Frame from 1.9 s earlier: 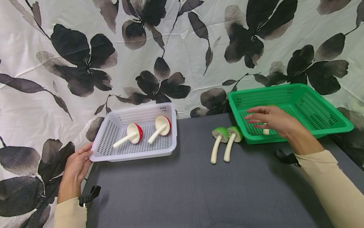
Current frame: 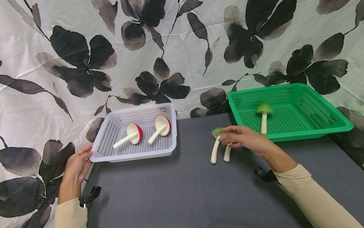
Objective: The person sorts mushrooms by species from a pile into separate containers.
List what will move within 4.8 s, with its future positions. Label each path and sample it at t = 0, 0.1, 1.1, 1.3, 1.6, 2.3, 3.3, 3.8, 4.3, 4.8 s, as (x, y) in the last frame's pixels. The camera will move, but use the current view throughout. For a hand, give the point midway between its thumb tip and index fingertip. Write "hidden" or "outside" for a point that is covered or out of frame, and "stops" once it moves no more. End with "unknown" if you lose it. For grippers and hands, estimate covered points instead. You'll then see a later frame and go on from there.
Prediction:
green-capped toy mushroom: (217, 142) (217, 142) (217, 142) (217, 142) (217, 142) (216, 142) (214, 136) (216, 132) (218, 130) (224, 123)
right hand: (226, 134) (225, 135) (224, 140) (224, 141) (223, 141) (220, 142) (220, 138) (222, 134) (225, 132) (232, 127)

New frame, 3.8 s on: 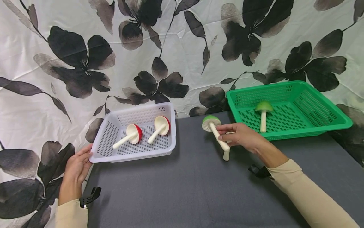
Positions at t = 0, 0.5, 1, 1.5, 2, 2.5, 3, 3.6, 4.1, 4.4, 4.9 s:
green-capped toy mushroom: (214, 130) (216, 128) (223, 122) (232, 114) (241, 107) (249, 103) (252, 101) (248, 110) (246, 113) stops
right hand: (221, 133) (224, 131) (230, 125) (238, 117) (248, 110) (255, 105) (258, 102) (259, 103) (258, 104) (256, 106) (252, 111)

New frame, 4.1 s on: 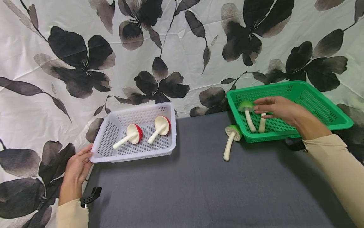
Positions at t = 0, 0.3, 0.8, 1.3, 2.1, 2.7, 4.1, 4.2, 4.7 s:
right hand: (258, 104) (257, 106) (252, 111) (245, 116) (232, 126) (227, 134) (226, 143) stops

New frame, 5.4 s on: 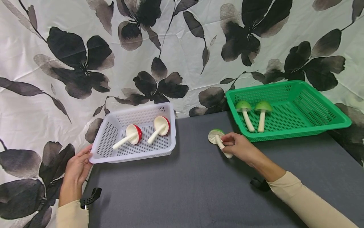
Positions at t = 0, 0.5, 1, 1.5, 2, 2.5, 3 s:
green-capped toy mushroom: (219, 141) (221, 139) (220, 130) (227, 121) (245, 109) (263, 103) (278, 101)
right hand: (226, 144) (227, 142) (227, 133) (235, 124) (252, 113) (268, 105) (282, 102)

